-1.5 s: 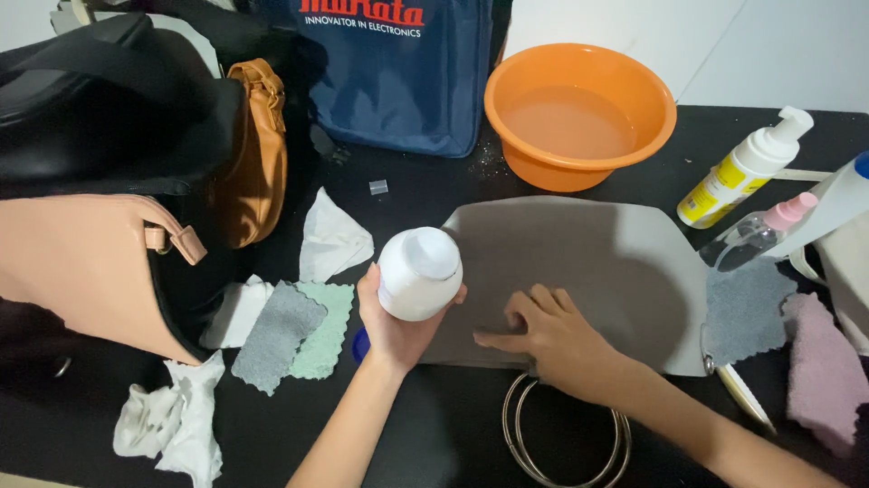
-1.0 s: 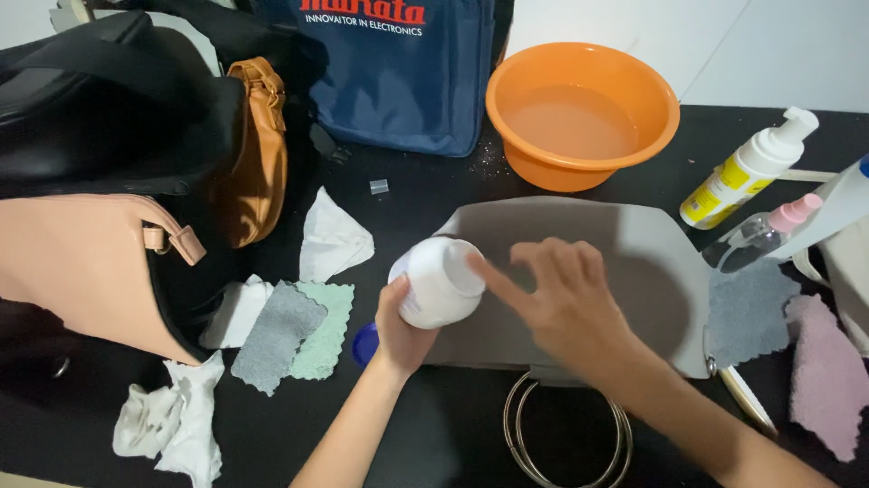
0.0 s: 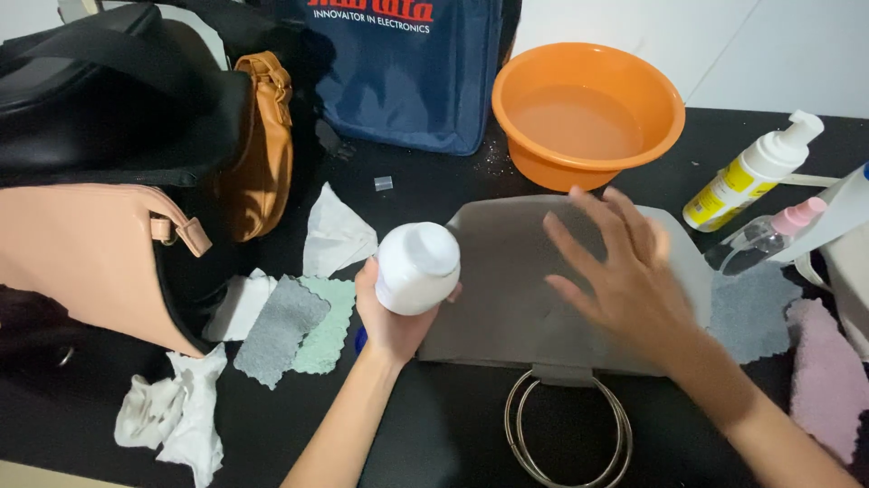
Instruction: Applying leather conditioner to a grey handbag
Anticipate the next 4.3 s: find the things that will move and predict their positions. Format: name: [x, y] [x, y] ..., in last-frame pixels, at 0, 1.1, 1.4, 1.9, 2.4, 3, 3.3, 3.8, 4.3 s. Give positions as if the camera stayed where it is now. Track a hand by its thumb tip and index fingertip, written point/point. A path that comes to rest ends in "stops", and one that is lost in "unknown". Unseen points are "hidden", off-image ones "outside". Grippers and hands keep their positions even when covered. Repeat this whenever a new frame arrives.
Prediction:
white conditioner jar: [417, 268] [409, 267] [412, 268] [416, 270] [416, 267] [416, 268] [415, 268] [401, 259] [375, 252]
left hand: [379, 254]/[424, 240] [363, 244]/[404, 229] [370, 260]/[417, 244] [375, 260]/[418, 241] [374, 259]/[420, 236] [366, 244]/[420, 231] [368, 245]/[416, 234] [356, 240]/[401, 223] [329, 238]/[373, 216]
right hand: [552, 280]/[549, 222] [472, 426]/[478, 372] [488, 346]/[495, 261] [462, 392]/[472, 301] [497, 388]/[506, 319] [505, 309]/[551, 225] [464, 324]/[486, 235] [444, 334]/[457, 261] [434, 343]/[442, 265]

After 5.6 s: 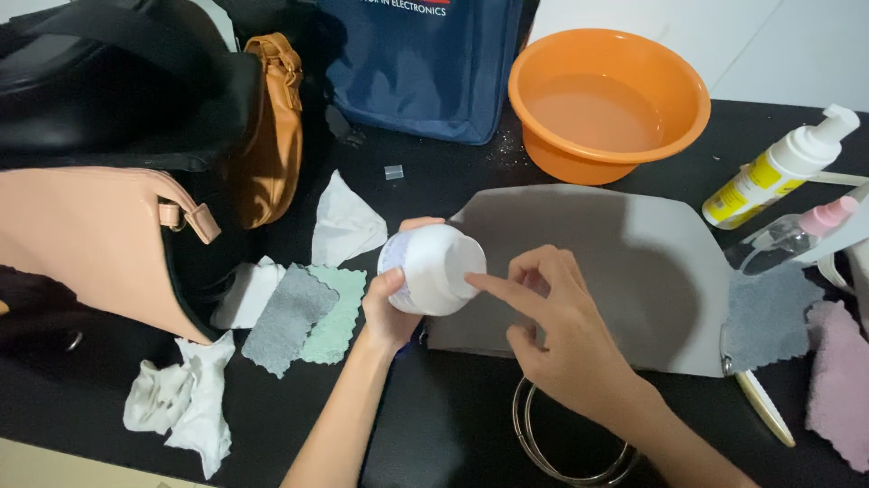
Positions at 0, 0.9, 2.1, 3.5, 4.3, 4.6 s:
white conditioner jar: [430, 270] [390, 246] [396, 244] [374, 241] stops
left hand: [402, 277]/[438, 226] [343, 246]/[384, 209] [354, 239]/[393, 212] [329, 241]/[373, 211] stops
right hand: [527, 324]/[468, 278] [498, 329]/[456, 300] [389, 429]/[436, 324] [410, 353]/[446, 259] [400, 365]/[461, 280] [382, 371]/[429, 288]

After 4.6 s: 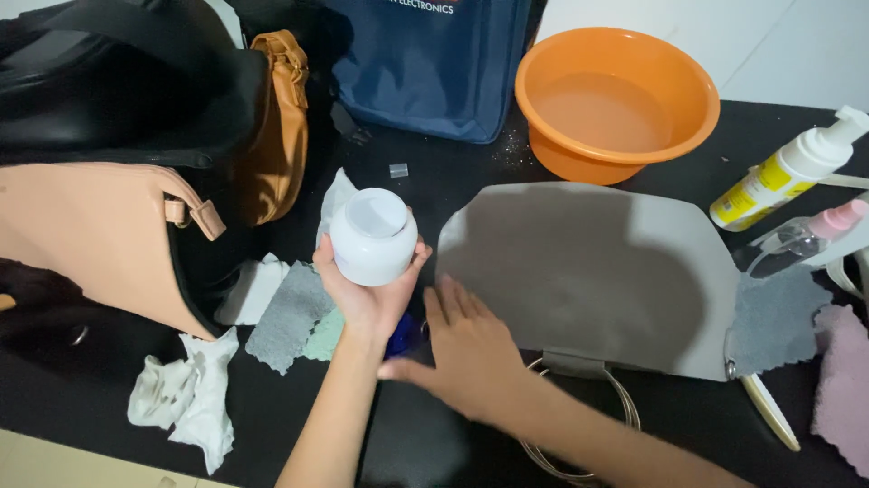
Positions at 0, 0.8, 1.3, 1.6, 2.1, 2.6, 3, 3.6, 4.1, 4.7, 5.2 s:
white conditioner jar: [373, 237] [374, 240] [377, 241] [381, 256] [361, 250] [341, 242] [348, 243] [364, 250] [359, 249] [343, 239] [343, 237]
left hand: [327, 236]/[375, 207] [321, 224]/[361, 208] [327, 226]/[369, 212] [333, 234]/[405, 207] [307, 237]/[382, 198] [285, 244]/[359, 205] [291, 237]/[362, 197] [307, 237]/[374, 198] [302, 240]/[374, 201] [288, 235]/[355, 203] [289, 231]/[354, 204]
right hand: [380, 368]/[428, 286] [530, 267]/[506, 211] [506, 272]/[508, 178] [473, 298]/[505, 204] [490, 297]/[531, 184] [432, 321]/[441, 252] [515, 228]/[487, 236] [494, 211]/[473, 227] [520, 182]/[494, 204] [473, 257]/[446, 239] [478, 260]/[440, 235]

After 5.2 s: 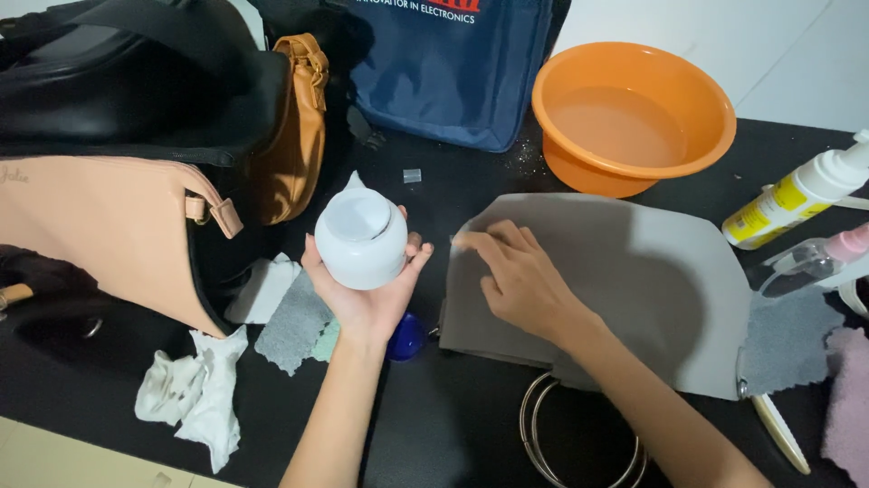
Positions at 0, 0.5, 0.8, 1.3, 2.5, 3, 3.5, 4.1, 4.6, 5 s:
white conditioner jar: [361, 240] [361, 239] [360, 240] [361, 240] [358, 238] [360, 238] [402, 258] [411, 260] [421, 263] [395, 247]
left hand: [309, 232]/[373, 208] [309, 231]/[373, 208] [310, 232]/[371, 209] [312, 231]/[377, 209] [306, 234]/[369, 205] [309, 229]/[372, 206] [358, 261]/[413, 215] [375, 265]/[415, 216] [392, 270]/[426, 218] [348, 252]/[391, 204]
right hand: [493, 269]/[457, 242] [493, 271]/[452, 243] [503, 268]/[461, 237] [497, 281]/[482, 238] [470, 274]/[450, 233] [453, 305]/[450, 292] [443, 304]/[436, 268] [478, 304]/[453, 264] [510, 284]/[462, 279] [494, 298]/[467, 274]

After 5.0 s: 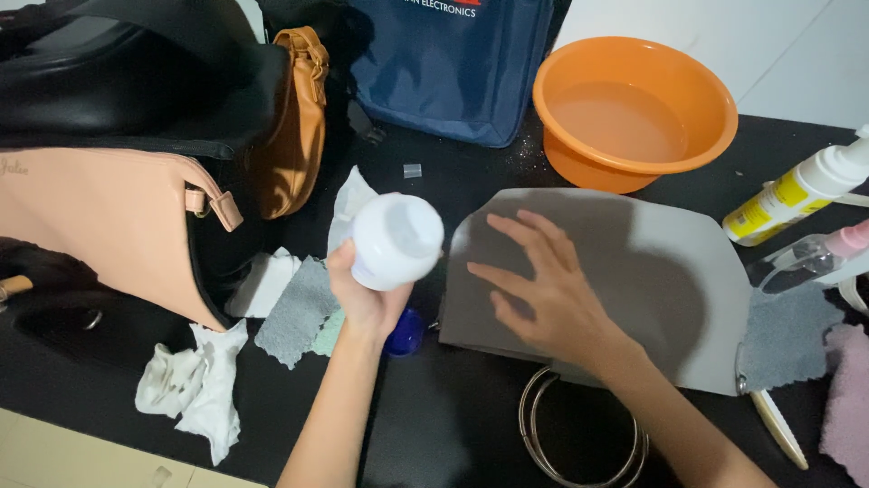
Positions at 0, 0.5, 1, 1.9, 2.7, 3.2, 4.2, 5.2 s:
left hand: [350, 246]/[393, 198] [344, 229]/[380, 197] [343, 229]/[381, 198] [344, 228]/[381, 199] [344, 226]/[378, 196] [348, 226]/[382, 199] [348, 224]/[387, 200] [339, 218]/[376, 195]
right hand: [495, 293]/[468, 269] [473, 314]/[479, 236] [491, 269]/[507, 204] [486, 253]/[476, 206] [487, 254]/[466, 218] [500, 270]/[470, 239] [538, 283]/[516, 270] [467, 278]/[457, 250]

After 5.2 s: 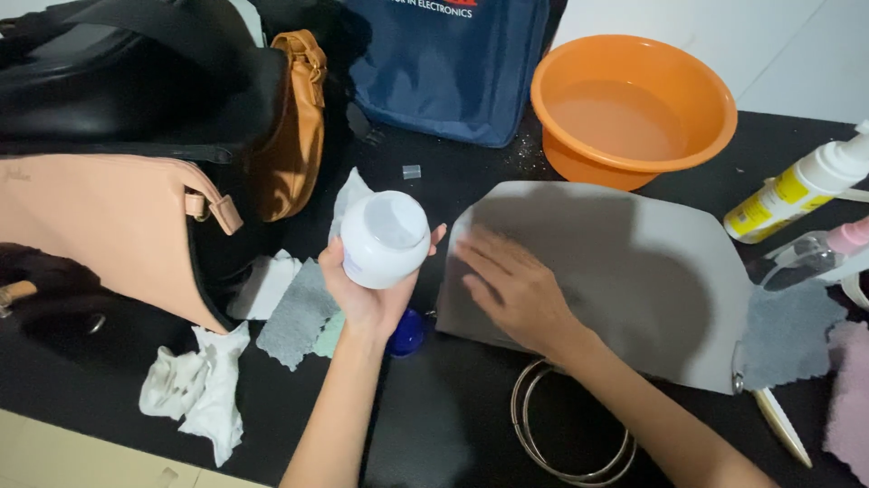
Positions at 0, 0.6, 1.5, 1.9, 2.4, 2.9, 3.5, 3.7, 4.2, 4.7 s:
left hand: [336, 220]/[374, 196] [335, 234]/[382, 207] [347, 239]/[391, 209] [349, 238]/[392, 206] [346, 241]/[390, 210] [344, 220]/[382, 200] stops
right hand: [465, 278]/[455, 250] [456, 386]/[454, 343] [463, 345]/[459, 274] [462, 385]/[479, 302] [483, 329]/[481, 256] [509, 340]/[525, 289] [511, 259]/[551, 177] [458, 277]/[491, 185] [522, 274]/[522, 200] [541, 318]/[529, 264]

